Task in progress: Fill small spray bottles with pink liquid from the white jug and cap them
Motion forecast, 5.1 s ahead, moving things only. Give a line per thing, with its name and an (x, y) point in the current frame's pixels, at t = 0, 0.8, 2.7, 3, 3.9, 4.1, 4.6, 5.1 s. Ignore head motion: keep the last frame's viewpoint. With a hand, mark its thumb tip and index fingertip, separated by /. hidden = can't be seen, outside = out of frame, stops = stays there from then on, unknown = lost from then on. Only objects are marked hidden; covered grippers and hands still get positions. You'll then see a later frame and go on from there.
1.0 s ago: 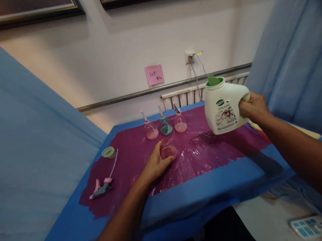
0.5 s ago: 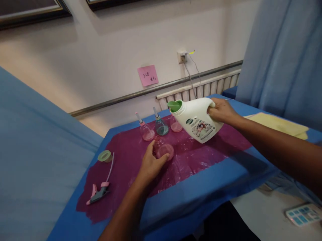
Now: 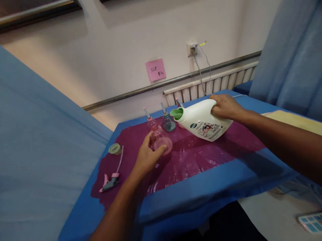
white detergent jug: (204, 121) (200, 124) (194, 128) stops
clear pink bottle: (162, 143) (150, 133) (150, 134) (149, 135) stops
left hand: (166, 145)/(156, 131) (153, 141)/(146, 123) (142, 144)/(149, 125) (140, 144)/(149, 127) stops
right hand: (210, 108)/(210, 106) (204, 110)/(205, 109) (192, 113)/(193, 112) unknown

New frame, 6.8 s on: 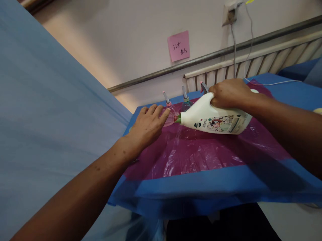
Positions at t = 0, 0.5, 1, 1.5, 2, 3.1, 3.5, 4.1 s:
left hand: (157, 122)/(168, 112) (157, 122)/(168, 112) (157, 121)/(169, 113) (159, 121)/(170, 112) (162, 119)/(171, 112) (164, 120)/(176, 112) (164, 119)/(176, 112) (160, 122)/(169, 105)

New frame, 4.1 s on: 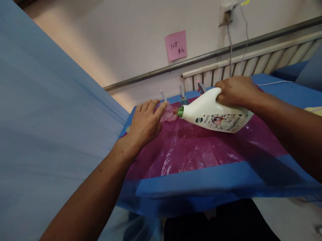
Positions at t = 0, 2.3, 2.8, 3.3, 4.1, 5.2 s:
clear pink bottle: (167, 112) (166, 134) stops
grey and pink spray head: hidden (123, 163) (143, 92) (162, 96) (164, 104) (162, 108)
left hand: (158, 121)/(166, 104) (172, 132)/(160, 119) (171, 133)/(162, 120) (172, 135)/(164, 120) (168, 136)/(167, 120) (171, 137)/(163, 117)

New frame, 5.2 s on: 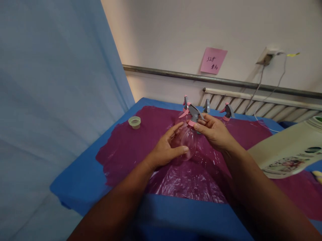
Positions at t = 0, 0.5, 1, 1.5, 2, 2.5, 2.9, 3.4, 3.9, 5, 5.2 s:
clear pink bottle: (185, 142) (183, 146) (184, 144) (184, 145) (184, 145) (182, 144) (182, 143) (182, 133) (163, 120) (162, 116) (162, 116)
grey and pink spray head: (193, 114) (189, 121) (188, 119) (190, 120) (189, 120) (188, 119) (188, 119) (196, 112) (168, 102) (163, 98) (163, 98)
left hand: (189, 150)/(184, 123) (188, 155)/(188, 125) (190, 154)/(184, 124) (189, 154)/(185, 125) (189, 154)/(185, 125) (188, 153)/(183, 123) (186, 151)/(182, 124) (175, 135)/(166, 117) (141, 122)/(149, 117) (129, 117)/(146, 119) (122, 118)/(135, 119)
right hand: (192, 126)/(191, 118) (184, 134)/(187, 122) (187, 128)/(185, 114) (184, 131)/(187, 117) (184, 131)/(186, 114) (184, 132)/(185, 114) (182, 130)/(187, 117) (186, 122)/(192, 112) (164, 108)/(167, 101) (185, 112)/(186, 108) (186, 113)/(189, 109)

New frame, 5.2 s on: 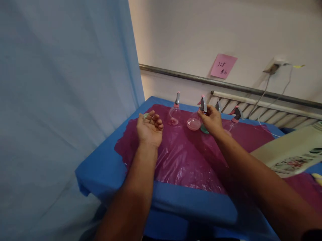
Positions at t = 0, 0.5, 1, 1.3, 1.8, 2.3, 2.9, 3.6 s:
clear pink bottle: (195, 122) (210, 145) (217, 147) (211, 148) stops
grey and pink spray head: (203, 104) (218, 122) (228, 127) (223, 129) stops
left hand: (142, 112)/(153, 113) (199, 131)/(197, 125) (220, 147)/(225, 133) (217, 151)/(219, 139) (217, 151)/(216, 140) (218, 151)/(216, 131) (220, 153)/(218, 131) (220, 154)/(216, 130)
right hand: (198, 112)/(200, 108) (211, 132)/(214, 127) (219, 135)/(223, 131) (214, 138)/(218, 135) (215, 138)/(221, 131) (217, 139)/(227, 125) (217, 140)/(227, 123) (220, 140)/(230, 123)

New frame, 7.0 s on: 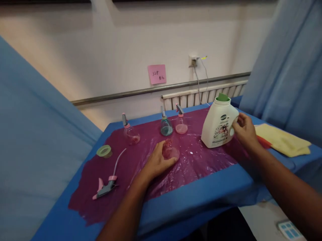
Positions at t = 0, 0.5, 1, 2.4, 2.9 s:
white detergent jug: (219, 123) (218, 125) (212, 127) (200, 135) (200, 136)
clear pink bottle: (171, 152) (170, 152) (166, 149) (155, 146) (154, 144)
left hand: (176, 158)/(169, 141) (175, 157)/(164, 142) (170, 154)/(158, 140) (155, 155)/(150, 137) (151, 154)/(152, 134)
right hand: (230, 121)/(235, 113) (228, 122)/(227, 124) (222, 115)/(223, 118) (209, 122)/(214, 121) (207, 122)/(211, 120)

